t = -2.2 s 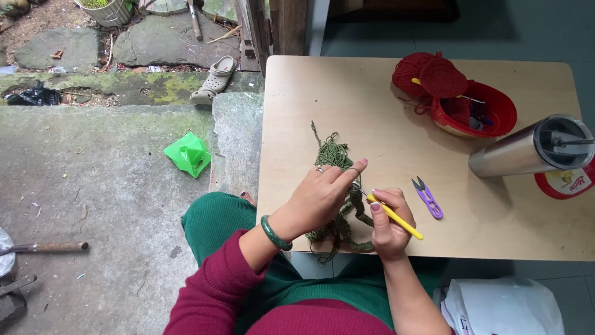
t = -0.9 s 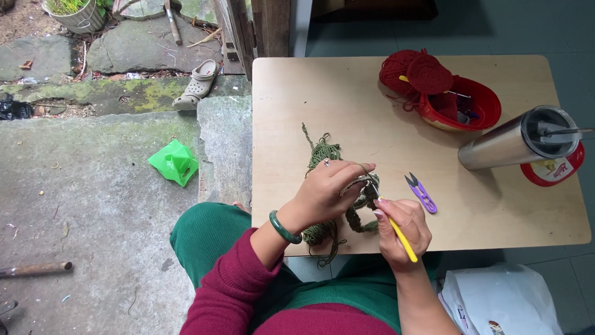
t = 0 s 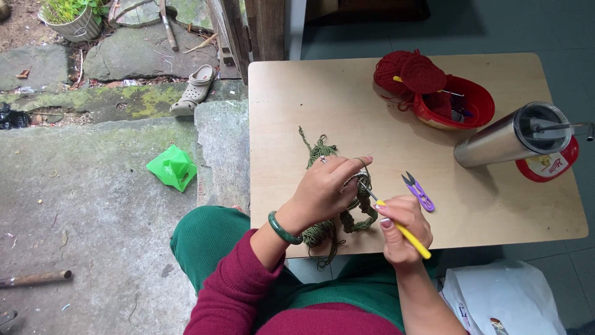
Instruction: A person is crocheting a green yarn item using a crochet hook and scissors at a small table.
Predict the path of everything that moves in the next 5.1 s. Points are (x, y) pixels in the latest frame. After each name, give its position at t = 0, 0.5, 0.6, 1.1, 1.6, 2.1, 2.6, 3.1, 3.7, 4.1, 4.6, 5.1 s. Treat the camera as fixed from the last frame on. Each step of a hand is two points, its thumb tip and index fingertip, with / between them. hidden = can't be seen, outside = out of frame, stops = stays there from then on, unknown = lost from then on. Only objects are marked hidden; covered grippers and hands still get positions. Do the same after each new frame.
yellow crochet hook: (402, 227) (399, 193) (402, 193) (402, 216) (407, 209) (408, 189) (416, 184) (428, 181) (414, 173) (409, 174) (393, 153) (393, 155)
green and white crocheted piece with strap: (360, 198) (356, 201) (355, 203) (363, 198) (365, 200) (366, 198) (369, 191) (371, 184) (366, 184) (361, 177) (350, 175) (349, 177)
left hand: (352, 178)/(368, 161) (351, 187)/(368, 161) (352, 188)/(368, 163) (356, 184)/(374, 151) (359, 187)/(374, 148) (357, 187)/(381, 154) (360, 186)/(380, 149) (368, 188)/(372, 161) (370, 193)/(373, 159) (368, 191)/(373, 153) (359, 175)/(358, 147) (348, 151)/(356, 142)
right hand: (384, 218)/(377, 210) (409, 189)/(394, 191) (409, 191)/(397, 190) (383, 210)/(388, 197) (397, 206)/(395, 193) (407, 188)/(393, 179) (420, 182)/(406, 176) (432, 181)/(415, 177) (414, 176)/(398, 173) (404, 177)/(390, 175) (383, 150)/(375, 151) (383, 151)/(376, 152)

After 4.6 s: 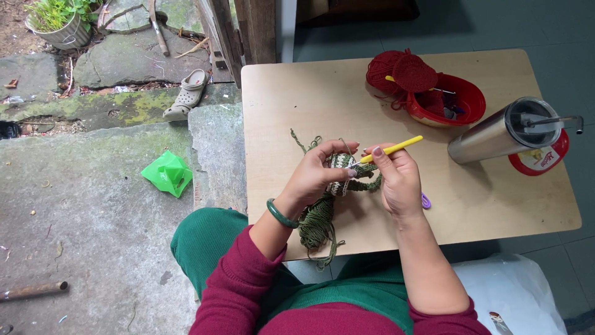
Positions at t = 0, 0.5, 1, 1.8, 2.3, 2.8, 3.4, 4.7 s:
yellow crochet hook: (387, 151) (387, 153) (381, 154) (335, 123) (286, 98) (289, 96) (283, 95) (299, 103)
green and white crocheted piece with strap: (346, 174) (345, 176) (342, 183) (346, 158) (330, 129) (321, 128) (319, 129) (317, 139)
left hand: (355, 173)/(352, 145) (343, 150)/(350, 141) (353, 168)/(354, 160) (329, 143)/(329, 143) (298, 128)/(299, 122) (299, 128)/(303, 121) (294, 123)/(295, 120) (296, 125)/(299, 129)
right hand: (377, 147)/(369, 149) (377, 149)/(370, 150) (361, 155)/(359, 152) (381, 147)/(378, 138) (357, 84)/(344, 61) (359, 45)/(310, 43) (319, 99)/(308, 78) (325, 140)/(334, 148)

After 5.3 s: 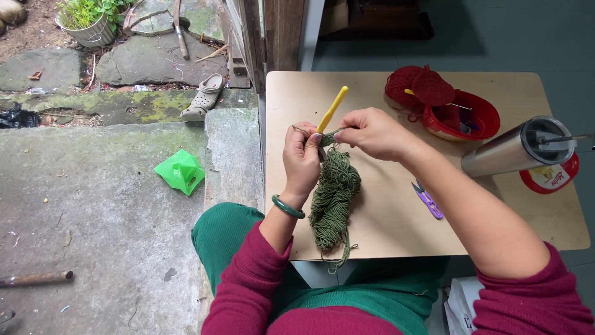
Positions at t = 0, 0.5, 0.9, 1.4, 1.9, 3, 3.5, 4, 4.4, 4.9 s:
yellow crochet hook: (331, 112) (334, 114) (340, 109) (355, 115) (370, 116) (404, 133) (397, 142) (396, 144) (396, 148) (387, 158)
green and white crocheted piece with strap: (329, 140) (331, 140) (331, 155) (334, 155) (337, 157) (335, 158) (338, 156) (339, 155) (339, 162) (333, 157)
left hand: (320, 132)/(321, 136) (321, 133)/(322, 136) (330, 137)/(328, 143) (326, 132)/(336, 138) (339, 143)/(343, 135) (323, 168)/(339, 138) (327, 157)/(332, 132) (332, 157)/(334, 131) (333, 155)/(335, 132) (329, 145)/(332, 133)
right hand: (340, 135)/(337, 139) (333, 135)/(334, 136) (335, 137)/(334, 121) (337, 132)/(339, 130) (356, 130)/(359, 128) (388, 132)/(392, 127) (381, 143)/(381, 140) (381, 147)/(382, 144) (382, 154)/(383, 149) (375, 167)/(374, 161)

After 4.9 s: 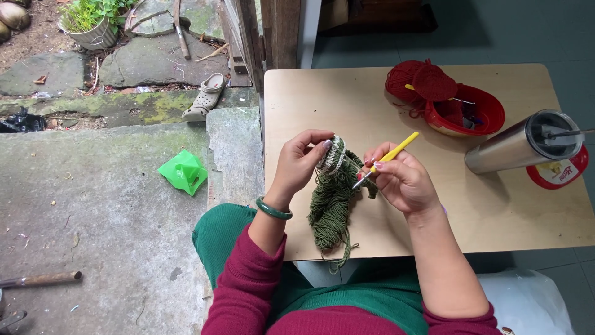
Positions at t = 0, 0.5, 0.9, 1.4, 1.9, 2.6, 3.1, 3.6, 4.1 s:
yellow crochet hook: (389, 156) (391, 151) (393, 147) (394, 142) (397, 143) (399, 163) (401, 193) (404, 192) (395, 197)
green and white crocheted piece with strap: (334, 155) (332, 154) (339, 156) (347, 149) (336, 140) (332, 143) stops
left hand: (330, 144)/(332, 131) (327, 141)/(330, 132) (339, 152)/(335, 132) (331, 148)/(337, 124) (335, 153)/(335, 128) (362, 169)/(357, 147) (362, 184)/(364, 177) (362, 181)/(367, 173) (358, 175)/(361, 170)
right hand: (376, 165)/(375, 159) (381, 159)/(379, 146) (384, 154)/(378, 142) (388, 151)/(377, 139) (386, 151)/(379, 141) (387, 156)/(387, 153) (379, 175)/(388, 178) (378, 179)/(385, 175) (370, 184)/(378, 181)

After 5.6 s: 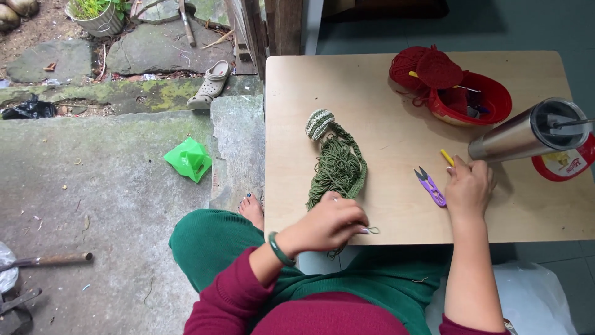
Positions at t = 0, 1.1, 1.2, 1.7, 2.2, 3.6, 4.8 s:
yellow crochet hook: (449, 159) (448, 172) stops
purple thread snips: (430, 187) (442, 185) (448, 187) (383, 244) (380, 201) (370, 191) (367, 191)
green yarn skein: (336, 180) (339, 191) (340, 190) (345, 200) (384, 193) (366, 210) (361, 208)
left hand: (363, 228)/(365, 226) (339, 185)/(339, 185) (343, 192)/(346, 188) (362, 162)/(359, 166) (409, 135)/(409, 132) (421, 147)/(419, 142) (417, 145)/(421, 142)
right hand: (452, 166)/(455, 156) (447, 189)/(444, 188) (452, 193)/(446, 187) (373, 241)/(353, 238) (359, 201)/(360, 183) (357, 187)/(365, 186) (357, 185)/(363, 187)

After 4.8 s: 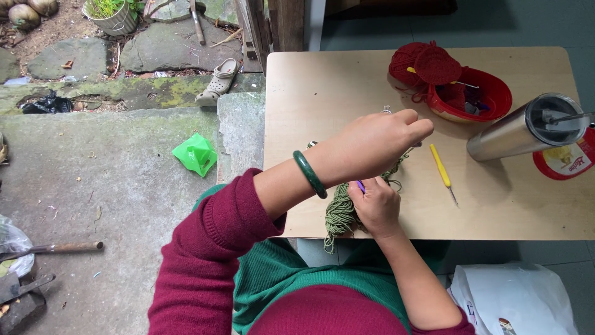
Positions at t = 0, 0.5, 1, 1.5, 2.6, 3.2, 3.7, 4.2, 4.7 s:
purple thread snips: (360, 185) (361, 189) (359, 192) (416, 182) (421, 193) stops
green and white crocheted piece with strap: (312, 144) (312, 144) hidden hidden (338, 139) (307, 107) (302, 98) (312, 126) (345, 151)
green yarn skein: (349, 200) (345, 206) (344, 202) (356, 189) stops
left hand: (409, 140)/(413, 138) (424, 147)/(425, 141) (418, 134)/(420, 127) (365, 147)/(366, 142) (309, 139)/(305, 146) (262, 96)/(262, 75) (256, 105)/(212, 59) (300, 142)/(261, 104) (336, 150)/(299, 91)
right hand: (355, 181)/(360, 184) (351, 182)/(363, 187) (349, 188)/(354, 180) (407, 179)/(424, 165) (403, 78)/(383, 80) (583, 136)/(561, 128) (568, 140)/(542, 140) (566, 182)/(539, 174) (448, 183)/(439, 188)

